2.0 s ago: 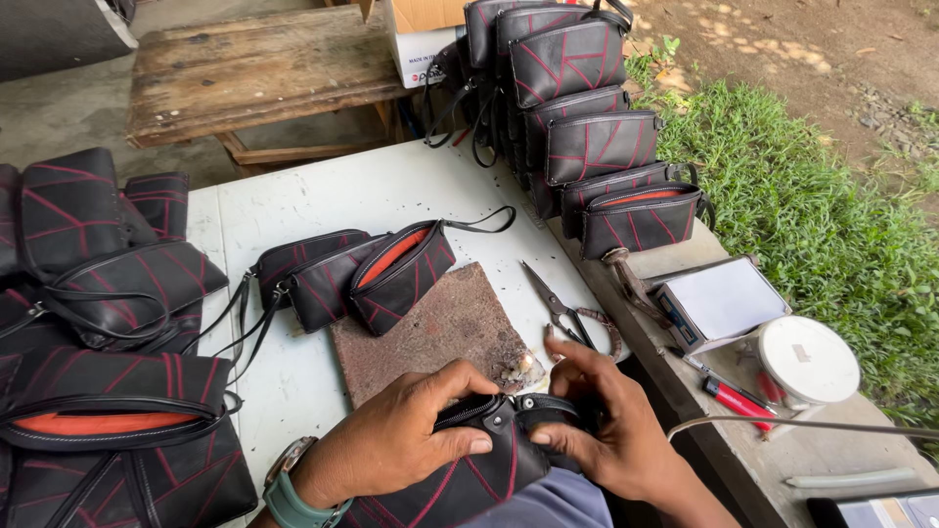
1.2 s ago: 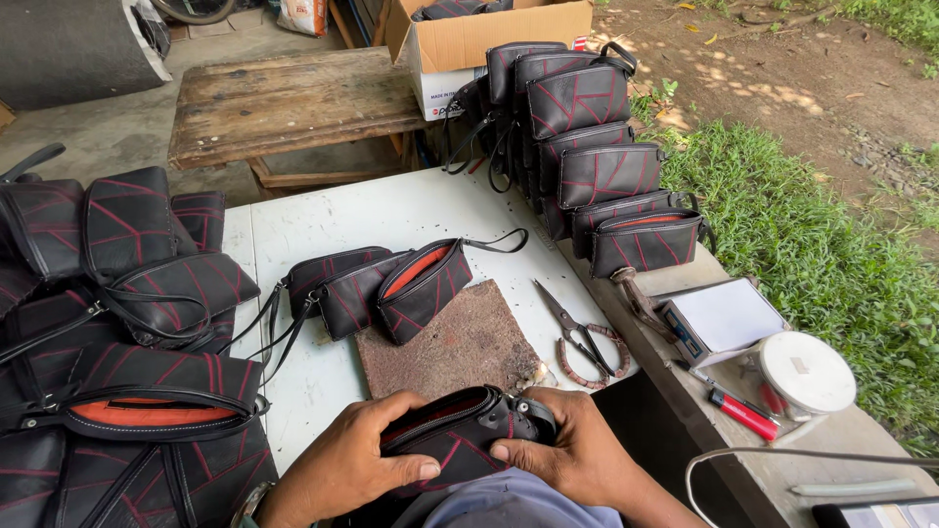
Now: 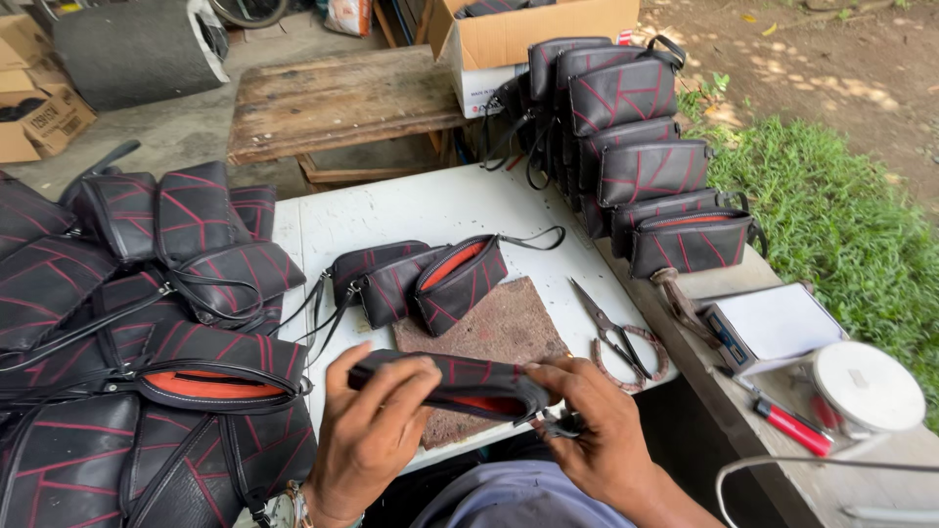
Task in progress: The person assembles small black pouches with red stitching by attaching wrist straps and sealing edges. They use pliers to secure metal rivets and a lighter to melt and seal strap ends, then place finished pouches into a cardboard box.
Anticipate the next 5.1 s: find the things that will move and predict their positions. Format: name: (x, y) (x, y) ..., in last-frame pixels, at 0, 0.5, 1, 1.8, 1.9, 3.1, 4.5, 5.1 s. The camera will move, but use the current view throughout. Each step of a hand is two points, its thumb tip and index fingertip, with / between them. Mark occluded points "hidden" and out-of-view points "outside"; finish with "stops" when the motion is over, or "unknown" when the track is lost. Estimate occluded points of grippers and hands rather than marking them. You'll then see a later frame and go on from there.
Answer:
black pouch with red stitching: (448, 384) (478, 354) (515, 415) (491, 407) (522, 411) (512, 422) (652, 96) (655, 117)
left hand: (428, 405)/(431, 373) (420, 388)/(358, 320) (421, 472)/(435, 454) (414, 447)/(415, 394) (425, 457)/(430, 430) (493, 460)/(490, 438) (632, 86)/(631, 67) (479, 164)/(469, 159)
right hand: (528, 418)/(534, 374) (546, 398)/(548, 364) (521, 414)/(538, 323) (597, 421)/(583, 354) (636, 389)/(611, 352) (579, 405)/(557, 388) (778, 306)/(808, 275) (777, 363)/(787, 339)

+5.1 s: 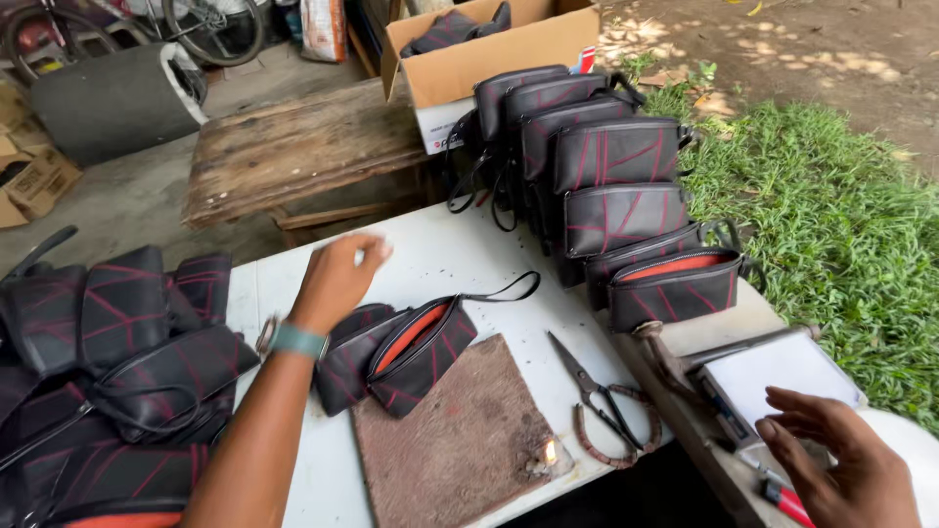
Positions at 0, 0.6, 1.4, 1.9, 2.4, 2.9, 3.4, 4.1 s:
black pouch with red stitching: (421, 355) (421, 355) (421, 355) (421, 355) (393, 346) outside outside outside
rusty claw hammer: (668, 362) (646, 350) (663, 359) (646, 387) stops
flat white and blue box: (778, 378) (781, 373) (800, 382) (769, 392) stops
left hand: (393, 245)/(384, 236) (577, 280)/(570, 247) (628, 269)/(628, 257) (368, 337)/(362, 318) (366, 397)/(363, 383) outside outside outside
right hand: (762, 430)/(770, 397) (646, 379)/(673, 341) (665, 395)/(676, 354) (589, 312)/(614, 247) (569, 416)/(576, 370) outside/(410, 526) outside outside

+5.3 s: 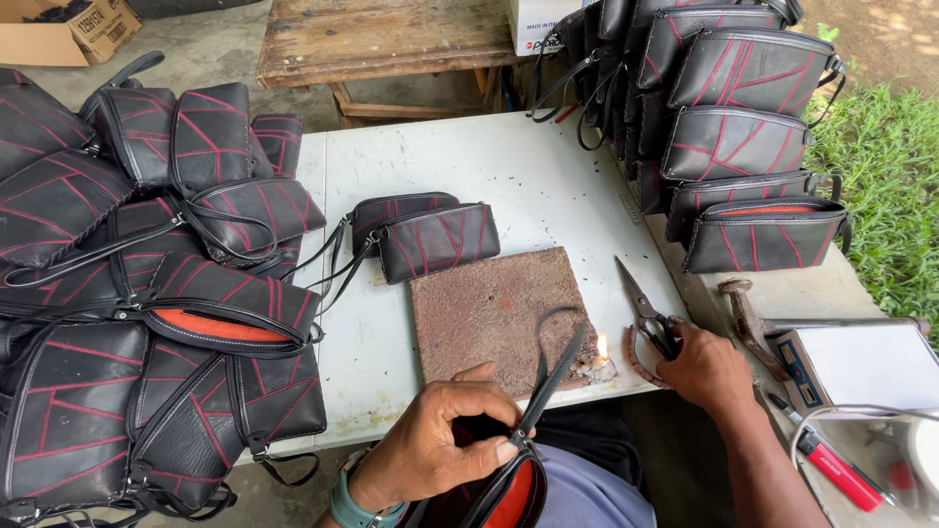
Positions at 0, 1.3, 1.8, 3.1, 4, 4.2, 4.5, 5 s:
black pouch with red stitching: (491, 484) (491, 512) (493, 508) (487, 519) (482, 491) stops
scissors with wrapped handles: (648, 315) (618, 505) (621, 504) (650, 505) (574, 462) (578, 478) (579, 479) (636, 467)
left hand: (509, 450)/(510, 441) (518, 444)/(528, 443) (517, 436)/(527, 432) (534, 453)/(539, 452) (498, 400)/(498, 383) (497, 401)/(494, 385) (495, 405)/(492, 386) (494, 411)/(497, 395)
right hand: (666, 365)/(678, 334) outside/(651, 515) outside/(662, 517) (720, 519)/(694, 521) (629, 468)/outside (601, 497)/(588, 519) (605, 507)/(592, 491) (650, 524)/outside

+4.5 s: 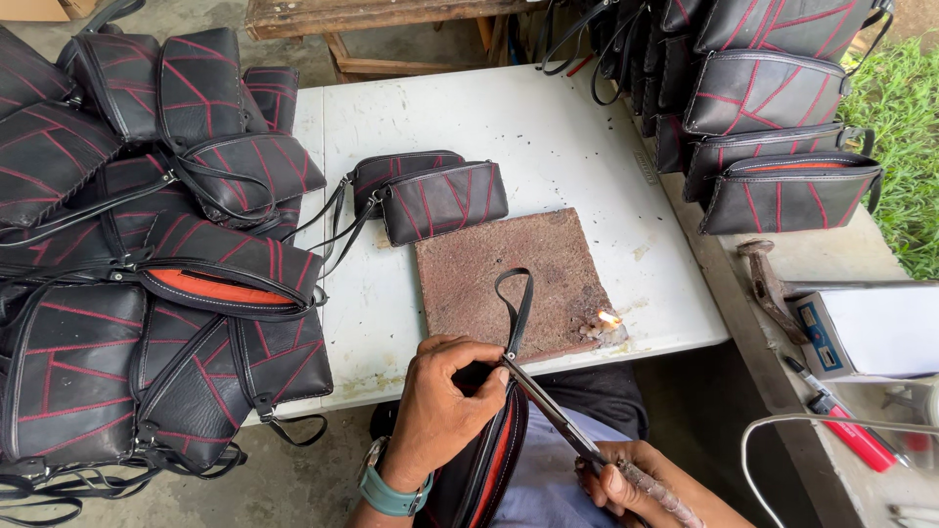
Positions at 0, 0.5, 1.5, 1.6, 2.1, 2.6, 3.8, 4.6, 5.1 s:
black pouch with red stitching: (484, 462) (487, 462) (473, 473) (466, 472) (502, 468) (513, 461) (614, 425) (611, 411) (612, 417)
scissors with wrapped handles: (584, 447) (644, 437) (671, 294) stops
left hand: (502, 375)/(499, 355) (501, 381)/(504, 365) (500, 428)/(511, 393) (491, 422)/(509, 391) (526, 461)/(528, 395) (547, 432)/(535, 386) (641, 407)/(612, 364) (635, 388)/(607, 345) (634, 387)/(608, 346)
right hand: (610, 475)/(595, 458) (657, 493)/(652, 502) (671, 330)/(700, 304) (667, 329)/(695, 300) (547, 439)/(551, 403) (571, 416)/(580, 401) (639, 359)/(649, 360) (631, 344)/(638, 346) (627, 344)/(635, 345)

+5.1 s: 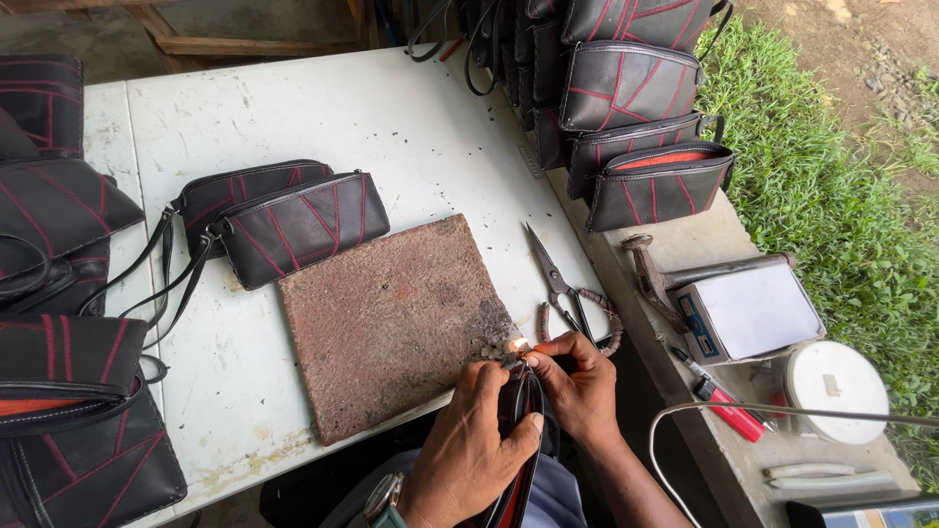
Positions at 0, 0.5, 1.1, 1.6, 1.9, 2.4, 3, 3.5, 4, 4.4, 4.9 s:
black pouch with red stitching: (521, 447) (538, 496) outside (330, 492) (360, 461) (312, 461) (343, 427) (369, 453) (348, 448) (443, 499) (516, 502)
left hand: (538, 420)/(507, 374) outside/(530, 469) outside/(410, 431) (282, 450)/(246, 353) (265, 416)/(280, 356) (203, 425)/(216, 354) (177, 430)/(228, 338) (322, 377)/(369, 359) (326, 376)/(385, 365) (369, 497)/(329, 443) (503, 432)/(504, 412)
right hand: (530, 356)/(537, 355) (584, 456)/(583, 439) (491, 466)/(496, 365) outside/(388, 432) outside/(421, 406) outside/(401, 406) (422, 473)/(406, 397) outside/(394, 387) outside/(362, 395) (513, 461)/(476, 397) (532, 458)/(524, 423)

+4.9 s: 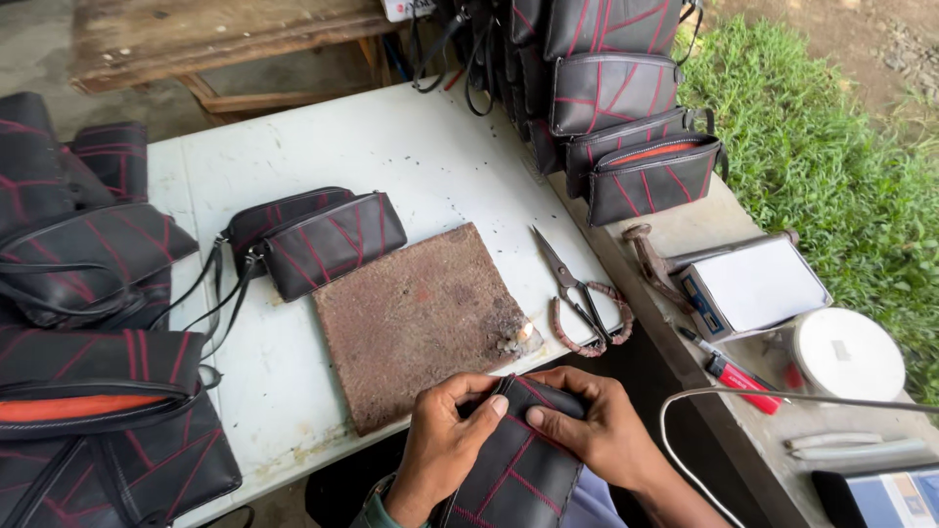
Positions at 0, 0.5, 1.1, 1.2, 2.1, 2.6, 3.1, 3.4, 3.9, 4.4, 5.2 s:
black pouch with red stitching: (516, 462) (527, 423) (531, 410) (532, 410) (536, 420) (509, 453) (495, 485) (448, 445) (346, 386) (307, 288) (710, 165)
left hand: (501, 400)/(504, 385) (515, 364)/(512, 354) (515, 352)/(512, 346) (515, 353)/(512, 347) (517, 390)/(519, 349) (483, 427)/(482, 402) (470, 465)/(456, 424) (403, 421)/(400, 405) (322, 343)/(311, 317) (245, 257)/(228, 213) (678, 154)/(665, 139)
right hand: (527, 420)/(522, 394) (541, 369)/(532, 363) (539, 356)/(532, 354) (539, 357)/(532, 352) (539, 388)/(530, 371) (512, 437)/(519, 406) (500, 481)/(513, 446) (481, 422)/(478, 352) (408, 416)/(372, 408) (373, 406)/(274, 194) (904, 76)/(867, 79)

